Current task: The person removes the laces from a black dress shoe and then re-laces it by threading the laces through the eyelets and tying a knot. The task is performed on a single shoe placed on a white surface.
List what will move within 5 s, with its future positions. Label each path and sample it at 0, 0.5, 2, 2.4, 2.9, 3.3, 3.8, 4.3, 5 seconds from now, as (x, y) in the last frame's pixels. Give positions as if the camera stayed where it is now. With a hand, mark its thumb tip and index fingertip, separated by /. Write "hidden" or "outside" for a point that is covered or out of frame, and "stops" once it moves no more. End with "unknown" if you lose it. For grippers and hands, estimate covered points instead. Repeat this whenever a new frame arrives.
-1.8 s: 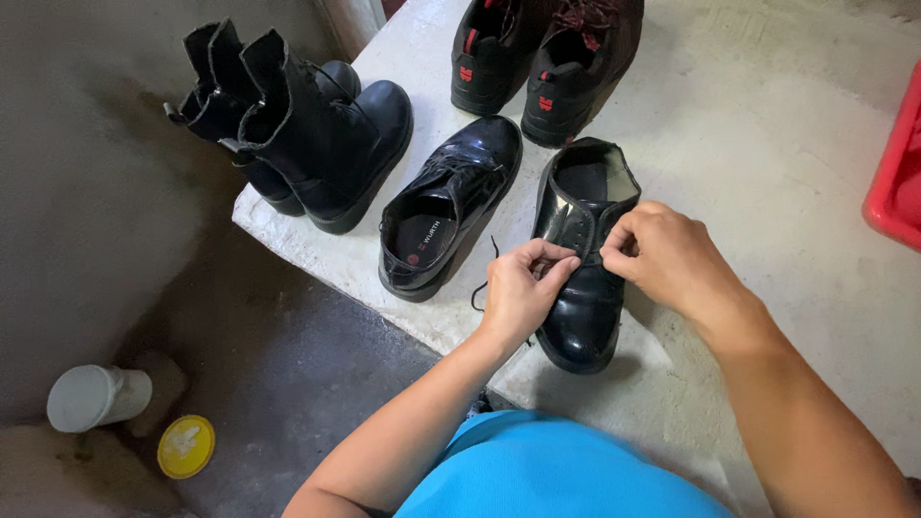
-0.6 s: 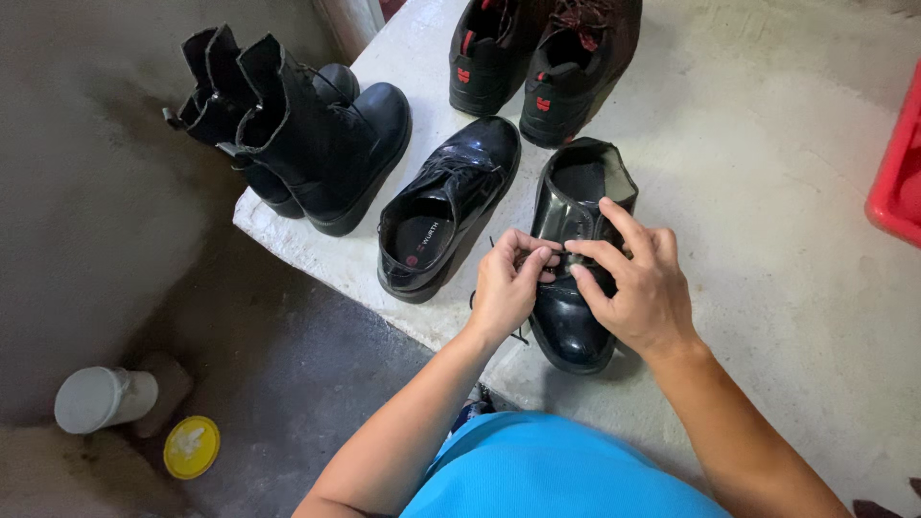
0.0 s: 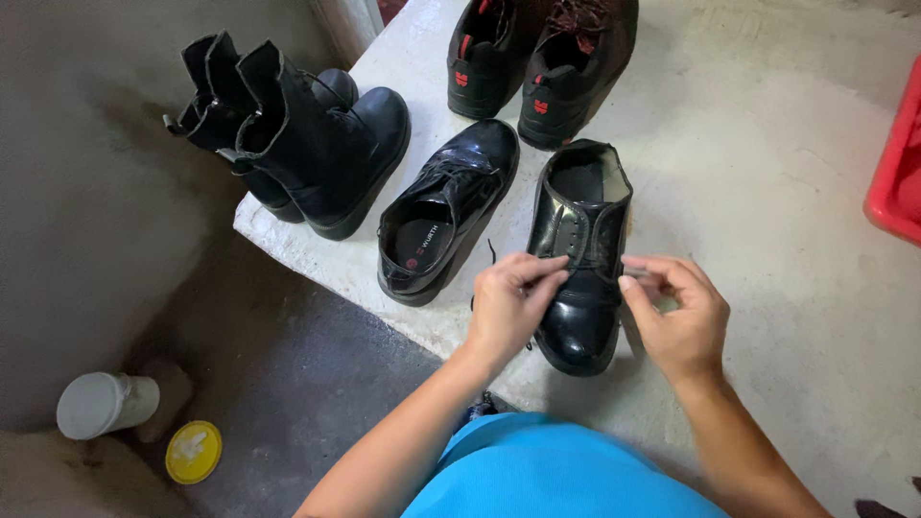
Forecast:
black shoelace: (587, 268) (575, 275) (596, 279) (611, 274) (600, 269) stops
left hand: (559, 276)/(562, 260) (545, 263)/(539, 221) (582, 304)/(590, 295) (587, 271)/(588, 259) (587, 261)/(583, 245) (588, 263)/(585, 246) (590, 262)/(593, 246) (590, 262)/(595, 247) (598, 258)/(601, 249)
right hand: (621, 283)/(626, 259) (609, 311)/(582, 320) (603, 314)/(612, 281) (636, 285)/(636, 275) (612, 271)/(615, 275) (610, 270)/(614, 275) (614, 265)/(617, 271) (611, 263)/(619, 273) (608, 267)/(622, 278)

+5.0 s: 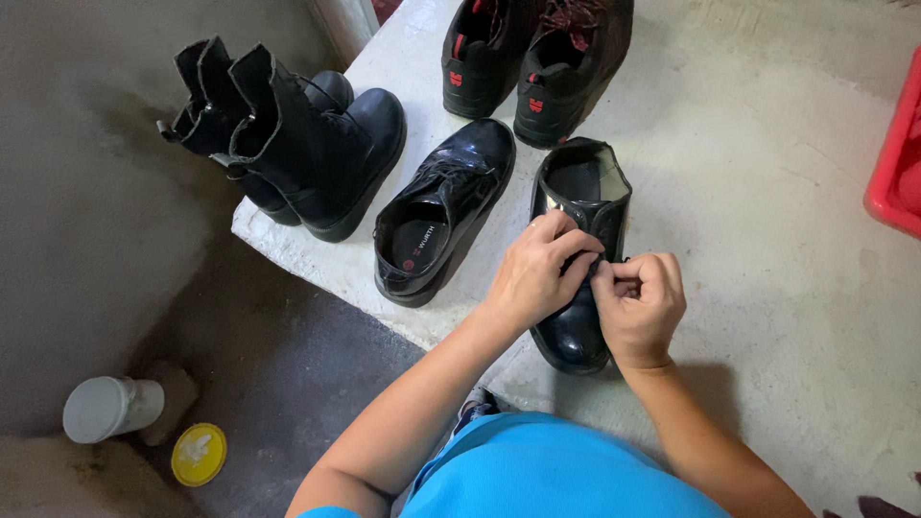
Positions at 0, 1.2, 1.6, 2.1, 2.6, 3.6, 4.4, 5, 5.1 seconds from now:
black shoelace: (596, 268) (597, 266) (598, 267) (598, 263) (579, 263) (560, 242) (581, 253) (584, 255) (589, 255)
left hand: (593, 256)/(596, 247) (589, 260)/(590, 243) (593, 260)/(592, 249) (591, 247)/(595, 240) (550, 216)/(551, 217) (594, 262)/(589, 243) (560, 205)/(556, 210) (565, 239)/(561, 198) (576, 244)/(579, 231)
right hand: (603, 265)/(617, 275) (607, 260)/(610, 264) (607, 258)/(612, 265) (608, 257)/(612, 260) (614, 255)/(622, 242) (580, 205)/(577, 199) (616, 238)/(604, 205) (609, 262)/(612, 249) (609, 259)/(611, 246)

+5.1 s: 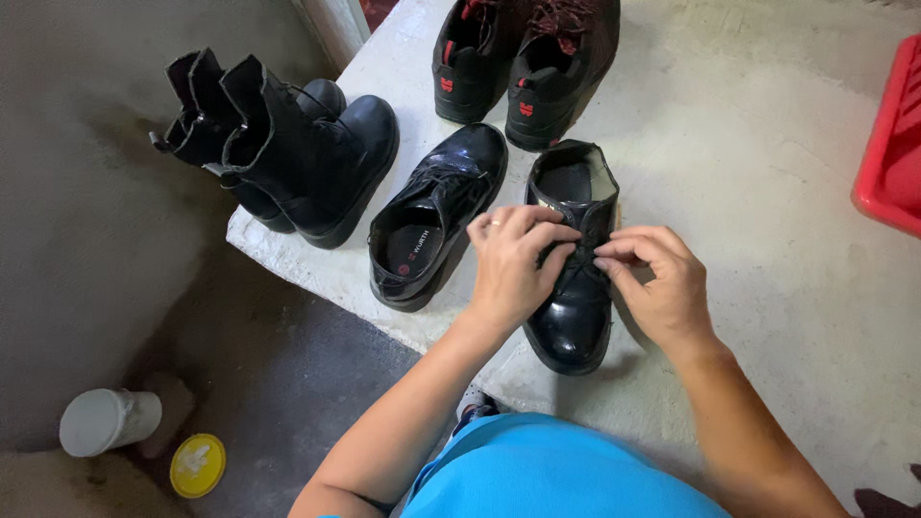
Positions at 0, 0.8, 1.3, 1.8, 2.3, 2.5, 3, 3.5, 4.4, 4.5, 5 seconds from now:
black shoelace: (581, 258) (585, 260) (574, 257) (577, 246) (590, 247) (597, 244) (602, 241) (594, 245) (560, 243) (561, 248) (553, 243)
left hand: (568, 247)/(571, 234) (578, 241)/(573, 232) (541, 219)/(543, 199) (568, 265)/(565, 253) (580, 271)/(576, 249) (591, 263)/(588, 247) (597, 260)/(592, 251) (592, 264)/(579, 247) (581, 279)/(544, 229) (579, 282)/(565, 242) (511, 192)/(521, 190)
right hand: (601, 260)/(603, 248) (600, 259)/(604, 247) (602, 260)/(605, 251) (593, 249)/(604, 248) (609, 242)/(616, 244) (610, 242)/(633, 223) (616, 244)/(644, 224) (611, 239)/(646, 232) (578, 248)/(597, 257) (581, 258)/(597, 265) (582, 276)/(589, 279)

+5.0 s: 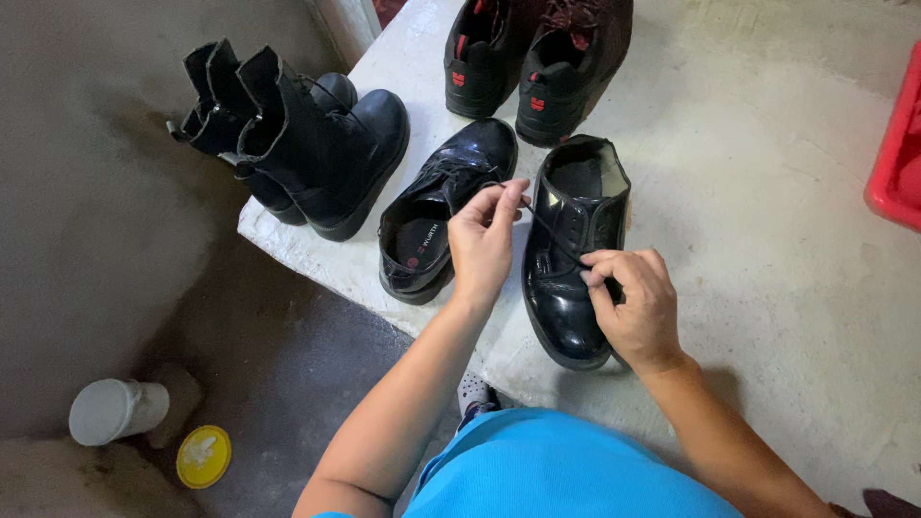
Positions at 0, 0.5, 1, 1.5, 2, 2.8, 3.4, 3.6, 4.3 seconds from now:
black shoelace: (558, 242) (580, 257) (572, 267) (578, 268) (572, 261) stops
left hand: (516, 191)/(527, 189) (573, 268)/(579, 275) (604, 323)/(604, 314) (558, 260)/(568, 256) (522, 226)/(533, 211) (546, 245)/(546, 235) (548, 247)/(546, 237) (546, 248)/(546, 237) (550, 253)/(548, 247)
right hand: (587, 275)/(595, 279) (628, 250)/(621, 241) (594, 281)/(586, 293) (590, 292)/(589, 288) (579, 317)/(580, 310) (594, 288)/(592, 275) (570, 302)/(589, 221) (567, 310)/(585, 215) (578, 274)/(584, 229)

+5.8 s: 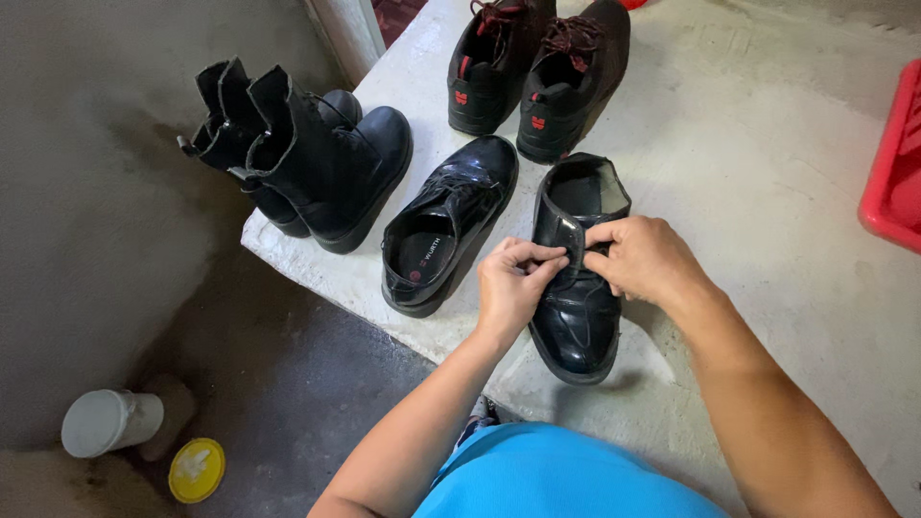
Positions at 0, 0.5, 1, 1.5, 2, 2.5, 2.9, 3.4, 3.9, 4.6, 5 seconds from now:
black shoelace: (576, 269) (573, 252) (582, 246) (585, 255) (584, 251) (583, 251) (586, 250) (584, 256) (583, 260) (581, 262) (594, 258)
left hand: (562, 263)/(558, 248) (576, 271)/(565, 210) (579, 259)/(558, 220) (577, 280)/(561, 210) (580, 280)/(562, 213) (587, 297)/(564, 209) (583, 298)/(563, 211) (583, 298)/(567, 212) (582, 300)/(567, 212) (580, 299)/(566, 210) (582, 295)/(541, 218)
right hand: (584, 259)/(579, 252) (584, 252)/(582, 243) (594, 228)/(596, 220) (593, 244)/(588, 210) (596, 225)/(600, 217) (591, 257)/(581, 236) (598, 221)/(602, 212) (595, 246)/(586, 225) (588, 245)/(583, 232) (583, 232)/(585, 222) (595, 226)/(602, 220)

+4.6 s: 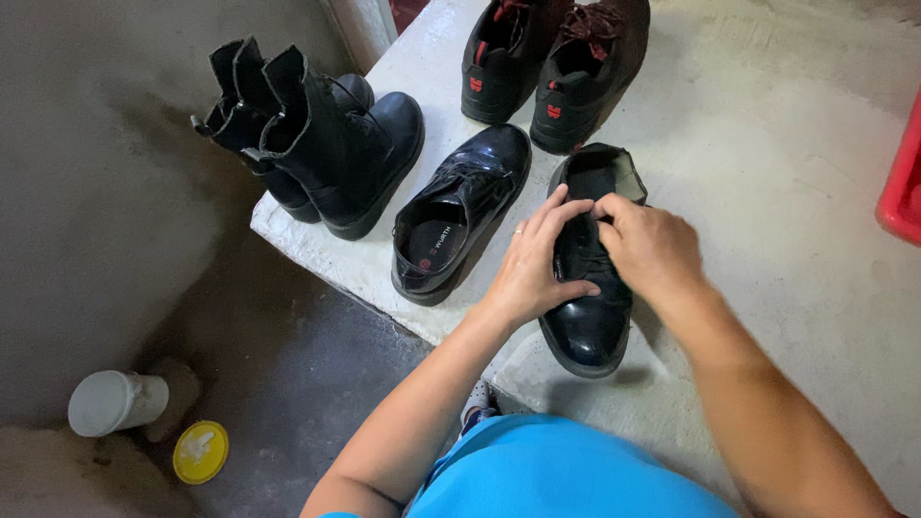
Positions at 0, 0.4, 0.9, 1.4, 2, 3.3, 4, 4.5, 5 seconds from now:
black dress shoe with insole logo: (459, 211) (459, 211) (459, 211) (459, 211) (459, 211) (477, 187) (497, 193) (495, 198) (462, 196)
black shoelace: (594, 255) (609, 251) (609, 252) (623, 266) (622, 266) (608, 264) (588, 265) (584, 264) (560, 270)
left hand: (592, 293)/(583, 201) (594, 289)/(555, 209) (594, 292)/(558, 212) (586, 296)/(582, 190) (583, 292)/(562, 192) (465, 212)/(467, 189) (422, 242)/(431, 210) (421, 257)/(431, 228) (408, 207)/(414, 186)
right hand: (598, 224)/(600, 214) (610, 219)/(618, 213) (617, 229)/(630, 225) (642, 302)/(655, 303) (669, 293)/(675, 294) (654, 279)/(656, 265) (498, 336)/(504, 330) (495, 350)/(503, 341) (556, 300)/(555, 287)

